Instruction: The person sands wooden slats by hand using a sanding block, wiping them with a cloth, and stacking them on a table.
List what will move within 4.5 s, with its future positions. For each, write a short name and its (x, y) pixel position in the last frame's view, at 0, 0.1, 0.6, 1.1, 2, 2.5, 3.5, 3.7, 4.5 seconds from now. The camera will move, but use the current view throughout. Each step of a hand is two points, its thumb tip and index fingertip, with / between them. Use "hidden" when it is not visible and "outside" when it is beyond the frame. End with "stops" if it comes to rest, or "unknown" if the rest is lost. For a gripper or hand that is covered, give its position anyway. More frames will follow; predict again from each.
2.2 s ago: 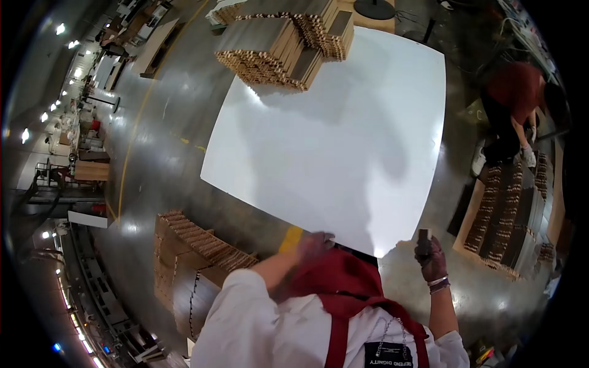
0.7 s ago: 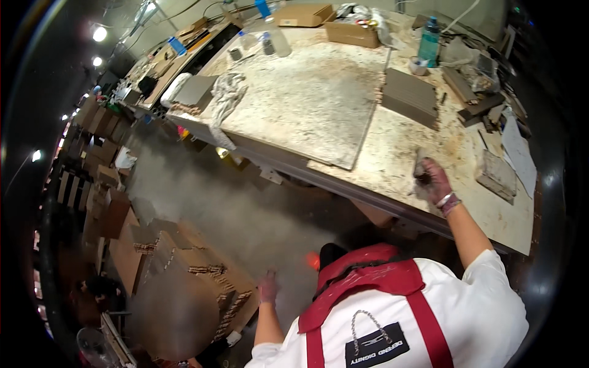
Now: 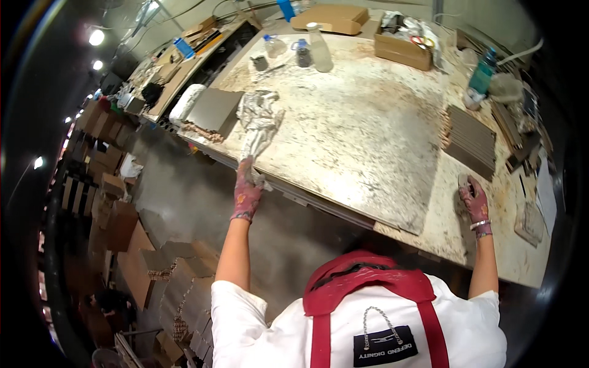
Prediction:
small grey sanding block: (465, 184) (457, 178) (454, 175) (445, 160) hidden hidden (443, 177) stops
stained white cloth: (259, 120) (259, 120) (272, 103) (272, 70) stops
large stack of grey slats: (214, 113) (214, 113) (214, 113) (214, 113) (232, 117) (223, 124) (240, 135) (261, 146) (352, 132)
left hand: (261, 179)/(250, 159) (260, 166)/(249, 146) (273, 109)/(270, 94) (281, 79)/(274, 62) (208, 125)/(194, 126) (204, 138)/(192, 133) (212, 136)/(212, 128) (219, 157)/(220, 152) (301, 164)/(313, 160)
right hand: (462, 191)/(466, 179) (454, 185)/(459, 172) (453, 185)/(462, 178) (449, 175)/(459, 166) (219, 89)/(224, 83) (213, 96)/(219, 91) (252, 156)/(276, 140) (283, 160)/(307, 143) (391, 118)/(401, 111)

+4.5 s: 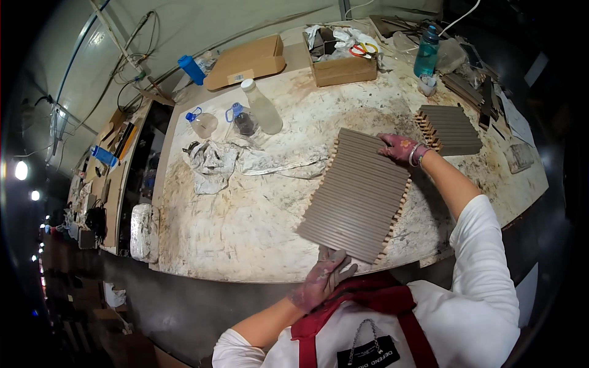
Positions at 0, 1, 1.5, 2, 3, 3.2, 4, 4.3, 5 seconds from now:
large stack of grey slats: (357, 195) (366, 198) (363, 170) (349, 134) (356, 109) stops
medium bundle of grey slats: (454, 139) (454, 139) (454, 139) (454, 139) (454, 139) (454, 139) (451, 144) (459, 150) (457, 161)
left hand: (332, 262)/(336, 247) (357, 140)/(370, 117) (350, 118)/(342, 113) (327, 102)/(330, 87) (413, 131)/(414, 109) (427, 112)/(423, 90) (434, 147)/(421, 129) (443, 144)/(425, 129) (442, 158)/(426, 132)
right hand: (378, 153)/(379, 138) (332, 270)/(330, 261) (375, 217)/(368, 225) (368, 160)/(360, 169) (471, 184)/(470, 176) (476, 172)/(479, 164) (472, 139)/(468, 132) (492, 145)/(483, 138) (487, 163)/(483, 155)

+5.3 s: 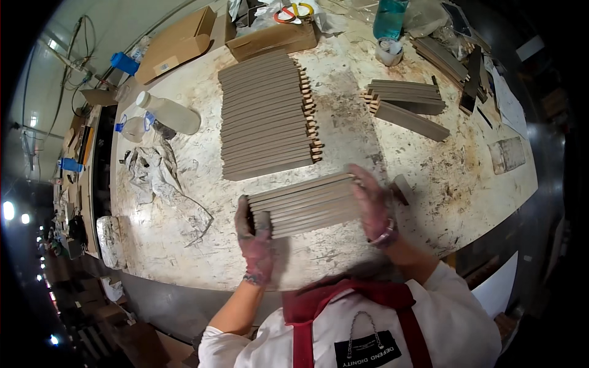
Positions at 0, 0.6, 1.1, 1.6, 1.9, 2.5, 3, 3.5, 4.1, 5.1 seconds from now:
small grey sanding block: (403, 190) (403, 190) (403, 190) (403, 190) (403, 190) (403, 190) (405, 185) (390, 196) (320, 222) (320, 249)
medium bundle of grey slats: (304, 205) (281, 174) (275, 189) stops
small bundle of grey slats: (408, 96) (408, 96) (412, 96) (392, 74) (178, 148) (289, 143) (270, 152) stops
grey dowelled wooden slat: (411, 121) (411, 121) (417, 127) (400, 190) (301, 232) (294, 209) (304, 210) (294, 239) (292, 239) (289, 242)
left hand: (264, 216)/(242, 199) (237, 166)/(224, 144) (401, 111)/(396, 75) (349, 101)/(356, 36) (180, 189)/(148, 158) (266, 160)/(265, 118) (275, 200)/(277, 171) (282, 242)/(286, 231) (291, 260)/(294, 236) (278, 239)/(293, 236)
right hand: (351, 187)/(350, 169) (395, 149)/(411, 122) (434, 139)/(438, 132) (440, 218)/(445, 206) (339, 233)/(341, 222) (357, 220)/(370, 199) (401, 197)/(419, 175) (397, 202)/(394, 190) (316, 233)/(325, 212) (321, 253)/(314, 243)

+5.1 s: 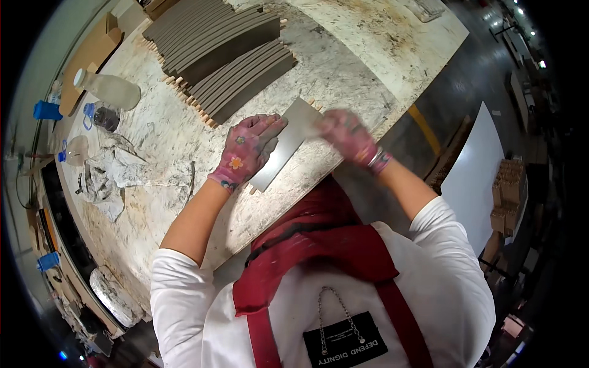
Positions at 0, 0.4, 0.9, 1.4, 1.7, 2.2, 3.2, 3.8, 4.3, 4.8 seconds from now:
small grey sanding block: (318, 129) (340, 96) (323, 102) (233, 146) (287, 77) (317, 88) (239, 181) (242, 139) (339, 74) (265, 119)
grey dowelled wooden slat: (283, 144) (288, 139) (287, 141) (284, 142) (285, 138) (264, 134) (271, 140) (265, 147) (263, 144) (261, 151)
left hand: (273, 138)/(286, 123) (294, 158)/(287, 122) (318, 159)/(314, 132) (334, 160)/(317, 129) (284, 163)/(270, 134) (268, 154)/(251, 123) (314, 161)/(294, 138) (303, 183)/(282, 158) (258, 197)/(239, 167) (242, 203)/(219, 182)
right hand: (322, 131)/(310, 123) (342, 107)/(343, 90) (329, 114)/(323, 96) (251, 145)/(225, 146) (299, 84)/(285, 66) (323, 92)/(317, 80) (250, 171)/(232, 174) (252, 146)/(244, 135) (346, 77)/(342, 68) (275, 126)/(270, 111)

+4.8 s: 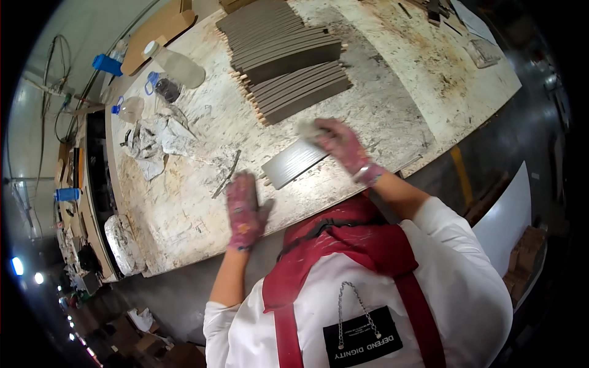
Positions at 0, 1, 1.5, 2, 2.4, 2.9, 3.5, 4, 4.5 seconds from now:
small grey sanding block: (310, 132) (381, 110) (387, 108) (370, 115) (285, 137) (301, 128) (334, 74) (360, 34) (334, 42)
grey dowelled wooden slat: (300, 158) (279, 164) (269, 163) (271, 161) (267, 170) (249, 171) (214, 176) stops
left hand: (271, 200)/(256, 176) (252, 186)/(257, 178) (203, 167)/(203, 159) (293, 199)/(273, 169) (247, 209)/(226, 188) (243, 194)/(237, 169) (205, 162)/(201, 146) (251, 91)/(232, 76) (248, 96)/(240, 92)
right hand: (316, 139)/(316, 125) (397, 111)/(384, 107) (400, 110)/(390, 105) (383, 114)/(370, 109) (292, 135)/(286, 129) (302, 137)/(304, 122) (153, 115)/(149, 102) (370, 37)/(363, 35) (347, 54)/(341, 41)

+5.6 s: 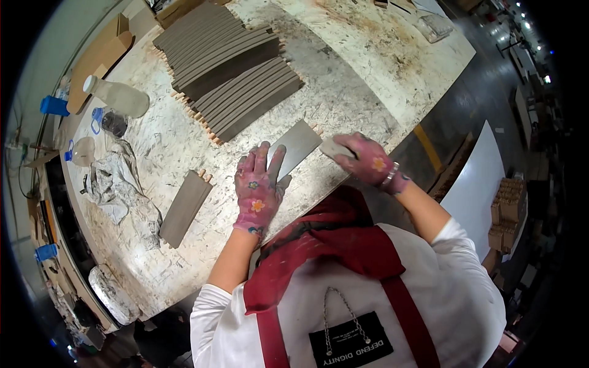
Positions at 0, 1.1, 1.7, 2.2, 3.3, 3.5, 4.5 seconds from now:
small grey sanding block: (335, 150) (332, 118) (309, 157) (284, 182) (246, 196) (253, 137) (323, 148)
grey dowelled wooden slat: (287, 155) (287, 157) (284, 159) (280, 160) (282, 160) (283, 160) (268, 165)
left hand: (286, 177)/(281, 149) (274, 162)/(280, 140) (269, 159)/(281, 141) (271, 160)/(282, 140) (310, 157)/(302, 142) (306, 157)/(297, 137) (288, 169)/(271, 144)
right hand: (338, 156)/(338, 136) (335, 130)/(331, 108) (320, 160)/(307, 151) (300, 176)/(288, 171) (262, 188)/(243, 186) (267, 140)/(251, 126) (325, 152)/(321, 132)

